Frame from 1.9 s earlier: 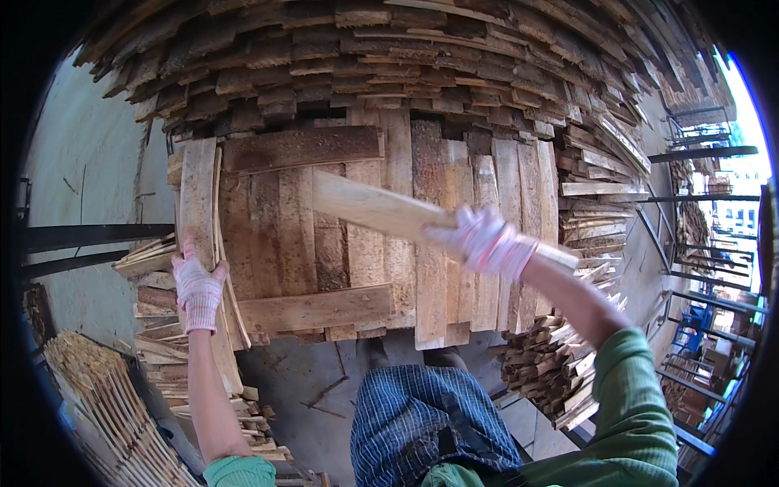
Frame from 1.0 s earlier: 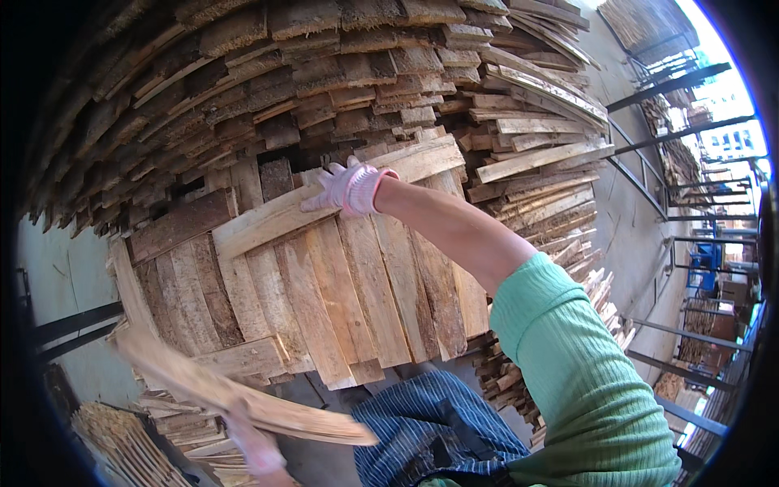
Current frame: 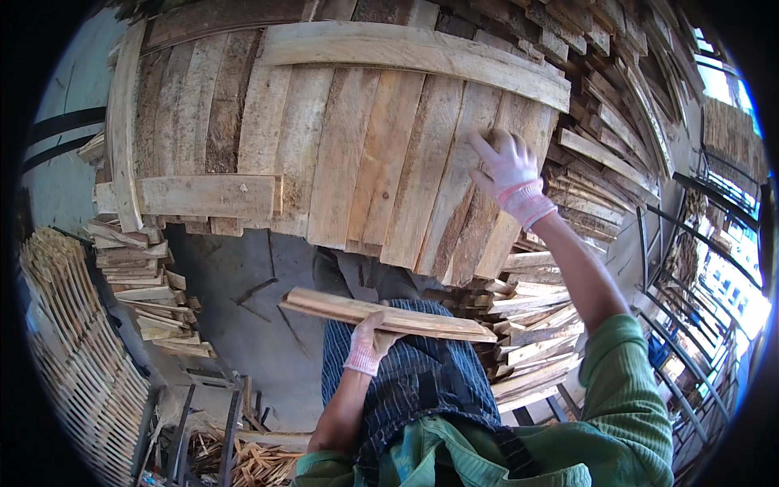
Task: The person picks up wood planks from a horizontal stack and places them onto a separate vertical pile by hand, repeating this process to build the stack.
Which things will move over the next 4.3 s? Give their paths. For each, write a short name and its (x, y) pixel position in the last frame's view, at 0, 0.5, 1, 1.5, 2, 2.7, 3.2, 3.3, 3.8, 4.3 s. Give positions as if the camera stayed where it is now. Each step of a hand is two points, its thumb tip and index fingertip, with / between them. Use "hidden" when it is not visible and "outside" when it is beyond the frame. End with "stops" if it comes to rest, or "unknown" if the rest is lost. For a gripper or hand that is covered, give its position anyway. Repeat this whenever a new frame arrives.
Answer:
light brown stacked wood slats: (387, 318) (370, 286) (378, 200) (433, 226) stops
bundle of mixed brown planks: hidden hidden hidden (127, 171) (127, 171) (127, 171) (113, 205) (111, 220) (135, 230) (138, 232)
left hand: (382, 308)/(382, 296) (407, 302)/(413, 278) (337, 306)/(334, 295) (211, 304)/(212, 300) (161, 286)/(165, 284) (131, 172)/(143, 198) (107, 216)/(124, 231) (105, 239)/(120, 250) (129, 261)/(133, 266) (122, 254)/(141, 256)
right hand: (472, 169)/(463, 133) (442, 336)/(425, 290) (442, 247)/(432, 220) (257, 325)/(260, 303) (161, 271)/(164, 254) (145, 150)/(165, 134) (122, 204)/(145, 203) (121, 234)/(140, 239) (152, 257)/(162, 260) (144, 229)/(162, 214)

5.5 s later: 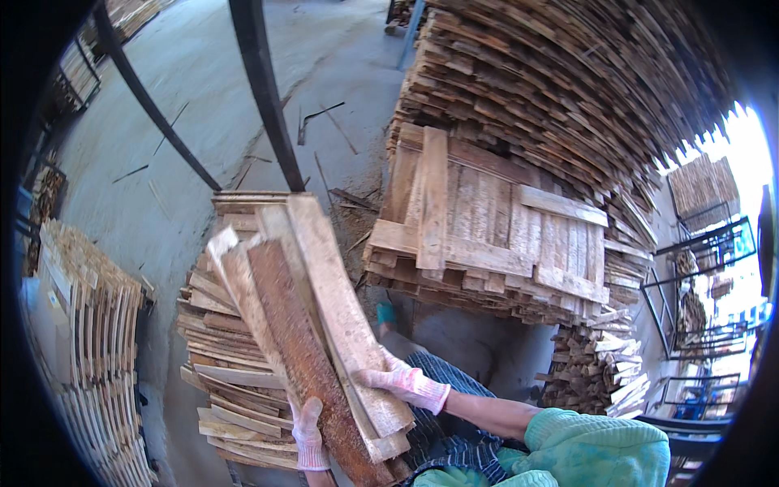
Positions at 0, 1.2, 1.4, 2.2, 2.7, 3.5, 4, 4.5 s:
bundle of mixed brown planks: (314, 329) (535, 236) (541, 237) (537, 226) stops
tan wood plank: (433, 198) (433, 198) (433, 198) (500, 222) (434, 208) (437, 185) (442, 191) (430, 177)
pale speckled wood plank: (416, 195) (416, 195) (416, 195) (446, 216) (399, 201) (406, 180) (409, 172) (403, 163)
left hand: (313, 403)/(298, 385) (530, 273)/(515, 241) (532, 253)/(517, 229) (478, 205)/(447, 182) (419, 209)/(393, 184) (381, 169)/(369, 173) (411, 197)/(391, 190) (400, 191)/(373, 183)
right hand: (360, 376)/(357, 349) (543, 252)/(563, 239) (553, 252)/(568, 240) (494, 228)/(506, 216) (419, 224)/(441, 200) (447, 185)/(452, 188) (449, 210)/(456, 208) (503, 202)/(518, 185)

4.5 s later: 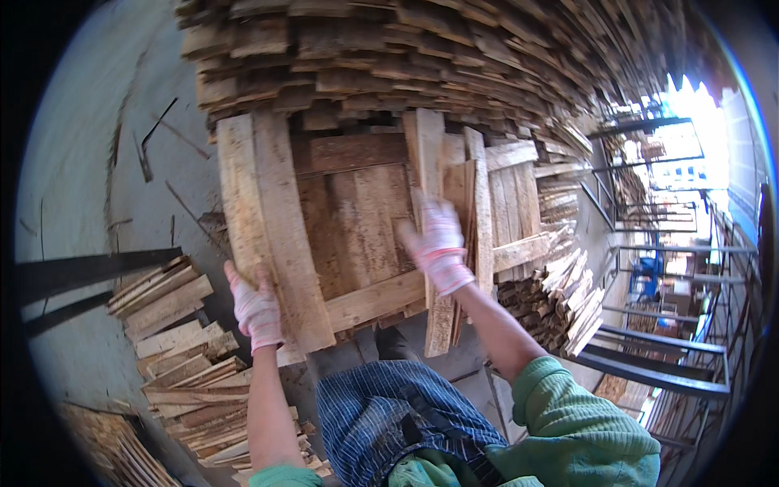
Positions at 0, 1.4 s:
pale speckled wood plank: (246, 231) (312, 225)
left hand: (261, 265)/(227, 261) (430, 270)/(418, 234)
right hand: (402, 227)/(420, 192) (470, 206)/(493, 189)

